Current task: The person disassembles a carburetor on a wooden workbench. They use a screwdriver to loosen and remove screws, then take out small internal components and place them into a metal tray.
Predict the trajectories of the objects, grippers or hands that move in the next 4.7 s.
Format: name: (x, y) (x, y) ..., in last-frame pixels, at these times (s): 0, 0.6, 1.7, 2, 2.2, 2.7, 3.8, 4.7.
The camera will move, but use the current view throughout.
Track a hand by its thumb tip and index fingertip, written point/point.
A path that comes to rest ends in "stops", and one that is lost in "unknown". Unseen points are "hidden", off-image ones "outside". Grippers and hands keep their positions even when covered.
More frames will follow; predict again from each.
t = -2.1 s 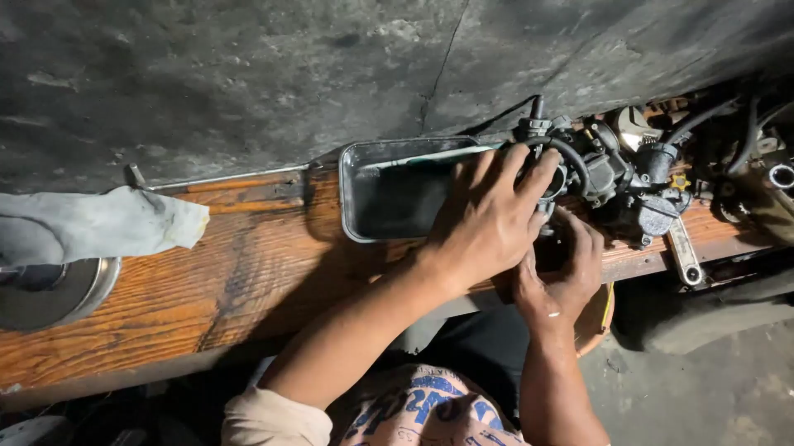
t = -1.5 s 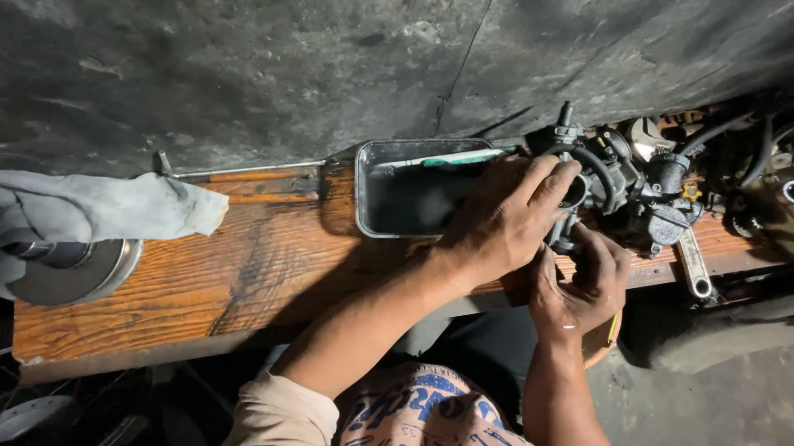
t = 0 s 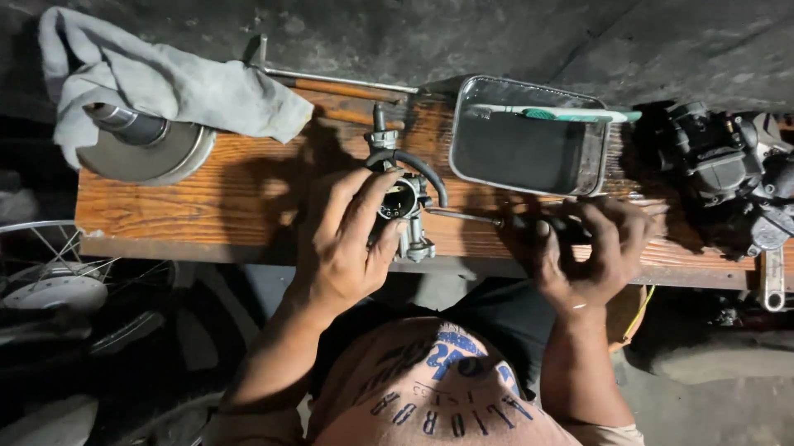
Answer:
carburetor body with black hose: (398, 201) (408, 192) (409, 208) (407, 206) (404, 205) (402, 204) (387, 202) (372, 220)
red and black screwdriver: (524, 223) (532, 228) (526, 220) (525, 221) (525, 221) (527, 225) (535, 228) (544, 219)
carburetor top cap: (381, 135) (412, 133) (374, 146) (372, 148) (372, 149) hidden (412, 152) (410, 201)
left hand: (398, 222)/(390, 175) (420, 235)/(400, 163) (457, 272)/(387, 184) (425, 275)/(388, 186) (410, 280)/(377, 183) (402, 253)/(395, 152) (395, 239)/(388, 160) (390, 265)/(377, 179)
right hand: (548, 224)/(581, 210) (551, 239)/(593, 220) (536, 229)/(568, 213) (536, 229)/(568, 213) (539, 229)/(570, 214) (534, 235)/(564, 215) (538, 240)/(560, 224) (556, 247)/(578, 225)

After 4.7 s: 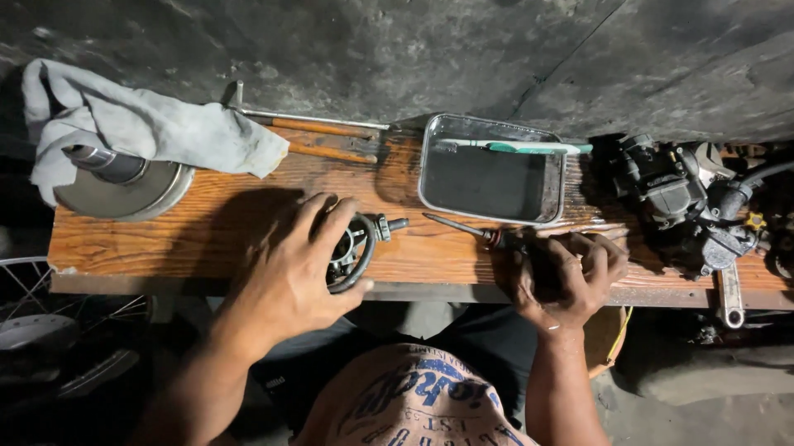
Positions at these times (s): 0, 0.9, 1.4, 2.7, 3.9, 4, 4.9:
carburetor top cap: (386, 227) (393, 260) (394, 257) (400, 244) stops
left hand: (367, 289)/(353, 206) (344, 275)/(363, 234) (343, 275)/(359, 224) (351, 269)/(365, 215) stops
right hand: (526, 268)/(546, 247) (390, 279)/(404, 239) (377, 276)/(400, 257) (394, 262)/(401, 229) (395, 261)/(401, 226) (394, 261)/(400, 228) (391, 263)/(393, 230)

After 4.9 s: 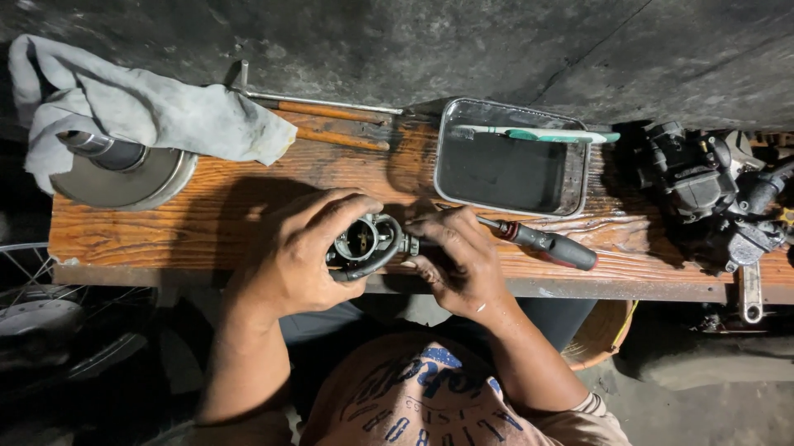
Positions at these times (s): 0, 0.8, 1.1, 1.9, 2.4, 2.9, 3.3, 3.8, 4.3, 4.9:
carburetor top cap: (416, 245) (415, 241) (415, 242) (416, 243) (417, 240) (418, 239) (419, 245) (443, 243) (492, 202) (474, 185)
right hand: (407, 260)/(409, 226) (406, 261)/(417, 217) (412, 258)/(417, 222) (409, 259)/(414, 226) (413, 255)/(419, 222) (415, 256)/(419, 224) (410, 257)/(418, 231) (429, 253)/(440, 230) (474, 209)/(499, 197) (452, 253)/(464, 232)

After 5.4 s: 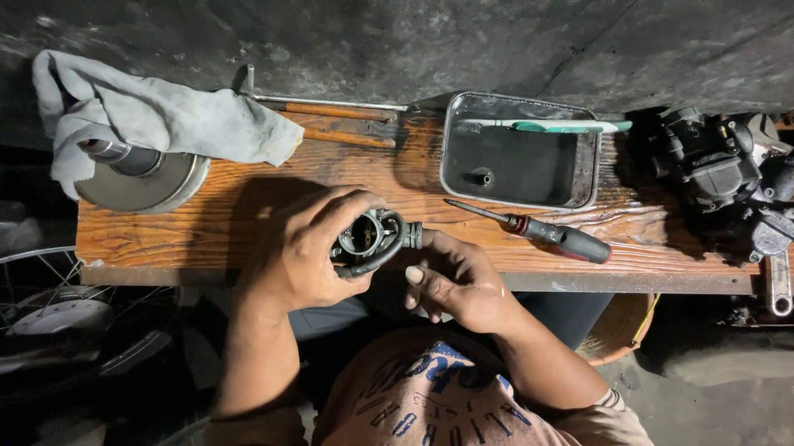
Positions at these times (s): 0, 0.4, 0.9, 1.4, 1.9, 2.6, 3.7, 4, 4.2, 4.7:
carburetor body with black hose: (362, 237) (364, 237) (365, 240) (370, 241) (369, 241) (375, 243) stops
left hand: (371, 257)/(382, 205) (372, 259)/(385, 208) (374, 263)/(388, 207) (379, 262)/(396, 209) (378, 263)/(397, 208) (381, 264)/(403, 209) stops
right hand: (411, 274)/(396, 245) (412, 253)/(387, 244) (411, 252)/(397, 248) (413, 252)/(404, 250) (409, 253)/(408, 246) (415, 259)/(410, 246) (419, 262)/(423, 258) (421, 266)/(424, 258) (417, 264)/(417, 250) (424, 264)/(425, 252)

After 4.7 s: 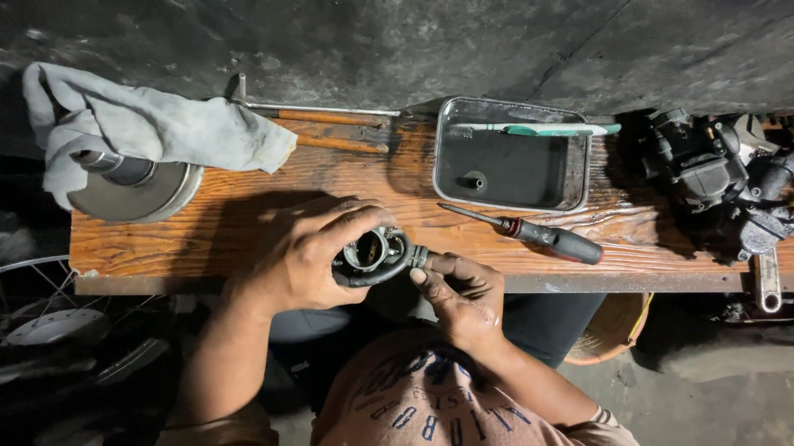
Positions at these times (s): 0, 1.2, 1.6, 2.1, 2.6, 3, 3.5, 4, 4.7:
carburetor body with black hose: (367, 251) (365, 250) (369, 249) (366, 249) (364, 246) (362, 244) (362, 244) (361, 242) (354, 241)
cylindrical throttle slide with needle: hidden (431, 253) (441, 249) (438, 250) (446, 252) (459, 250) (500, 250) (551, 195) (506, 183)
left hand: (373, 270)/(392, 222) (373, 263)/(391, 222) (374, 266)/(390, 219) (373, 265)/(391, 217) (370, 265)/(386, 214) (373, 265)/(386, 213) (374, 266)/(386, 213) (370, 267)/(378, 213) (366, 265)/(372, 207)
right hand: (417, 269)/(418, 257) (445, 261)/(435, 267) (453, 263)/(450, 264) (442, 264)/(452, 244) (458, 261)/(463, 245) (472, 262)/(475, 245) (523, 264)/(533, 248) (531, 195)/(551, 178) (526, 196)/(537, 188)

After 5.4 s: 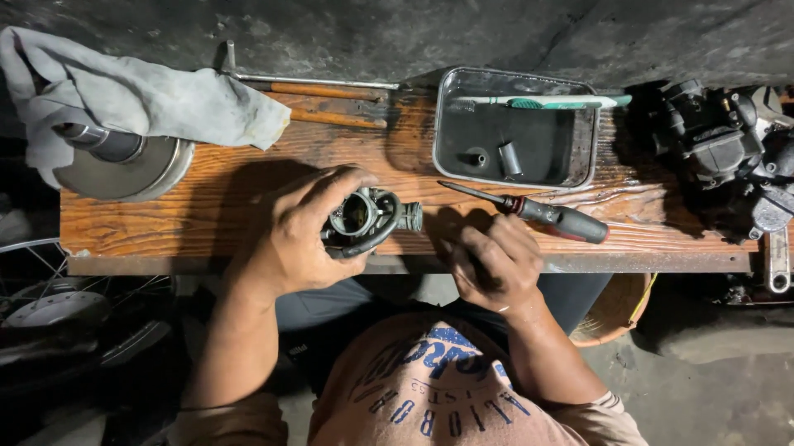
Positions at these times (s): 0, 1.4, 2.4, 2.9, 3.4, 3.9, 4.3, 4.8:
carburetor body with black hose: (356, 217) (364, 229) (356, 231) (361, 222) (366, 206) (374, 208) (382, 219) (386, 206)
red and black screwdriver: (541, 212) (541, 212) (535, 213) (535, 208) (537, 208) (538, 212) (544, 222) (575, 225)
left hand: (372, 241)/(376, 183) (353, 272)/(371, 193) (334, 270)/(362, 186) (371, 251)/(389, 201) (389, 209)/(362, 170) (407, 222)/(357, 149) (415, 269)/(415, 196) (431, 235)/(395, 179)
right hand: (461, 244)/(457, 239) (464, 241)/(469, 232) (535, 222)/(571, 205) (538, 222)/(570, 201) (538, 221)/(571, 204) (536, 217)/(565, 207) (543, 228)/(579, 217) (576, 241)/(620, 212)

